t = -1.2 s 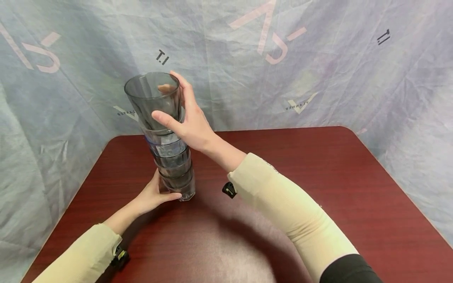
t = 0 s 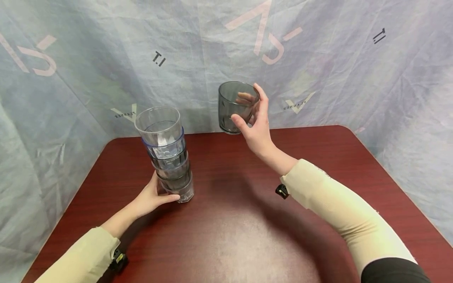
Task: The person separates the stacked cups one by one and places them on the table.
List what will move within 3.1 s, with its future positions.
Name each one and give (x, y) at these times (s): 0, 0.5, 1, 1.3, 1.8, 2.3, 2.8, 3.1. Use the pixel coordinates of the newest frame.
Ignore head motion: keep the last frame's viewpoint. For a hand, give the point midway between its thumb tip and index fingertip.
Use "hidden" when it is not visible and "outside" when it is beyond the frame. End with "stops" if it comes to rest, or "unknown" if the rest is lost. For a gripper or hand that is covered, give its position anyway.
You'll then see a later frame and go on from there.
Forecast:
smoky gray cup: (236, 107) (238, 133) (236, 142) (235, 146) stops
right hand: (245, 98) (244, 126) (241, 137) (239, 142) (239, 144) (241, 137) (240, 115) (223, 106)

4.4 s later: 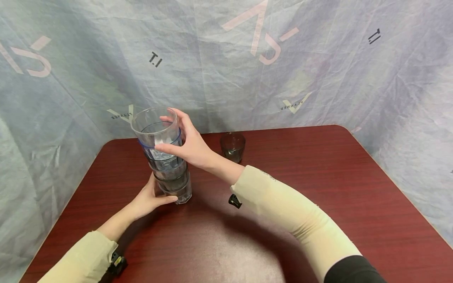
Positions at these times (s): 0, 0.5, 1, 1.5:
clear cup: (157, 131) (157, 131) (157, 129) (158, 117)
right hand: (163, 127) (163, 126) (162, 125) (165, 111)

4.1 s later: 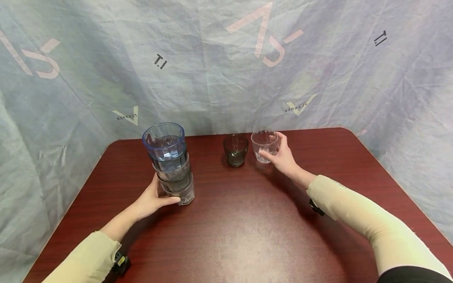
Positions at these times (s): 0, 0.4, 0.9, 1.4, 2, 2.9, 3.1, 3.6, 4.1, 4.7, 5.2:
right hand: (269, 143) (266, 145) (265, 147) (268, 136) (252, 110) (182, 130) (177, 134) (171, 140) stops

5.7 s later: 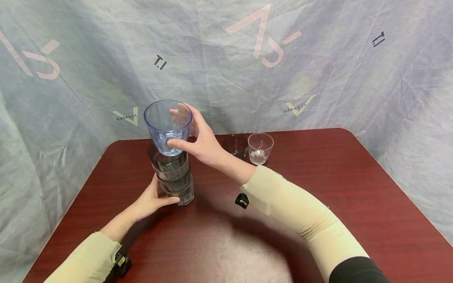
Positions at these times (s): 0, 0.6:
blue translucent cup: (168, 127) (202, 112)
right hand: (174, 123) (208, 107)

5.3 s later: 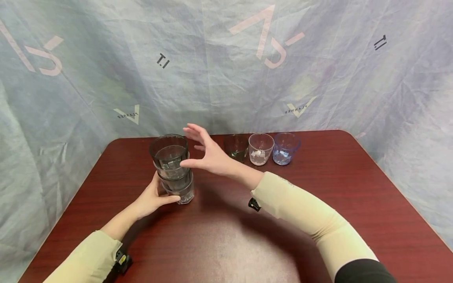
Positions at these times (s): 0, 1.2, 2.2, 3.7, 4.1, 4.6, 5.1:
smoky gray cup: (170, 154) (171, 154) (182, 131) (241, 161) (241, 169) (240, 174) (240, 172)
right hand: (185, 143) (172, 153) (185, 129) (241, 161) (242, 168) stops

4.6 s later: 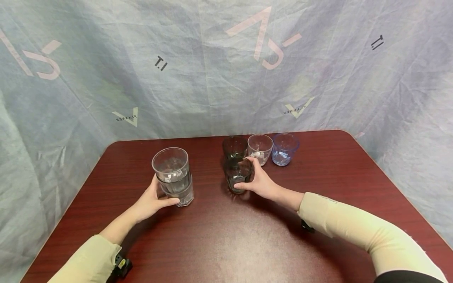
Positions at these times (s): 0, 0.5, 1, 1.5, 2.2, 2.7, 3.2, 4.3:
right hand: (241, 172) (240, 171) (247, 158) (224, 138) (187, 159) (178, 164) stops

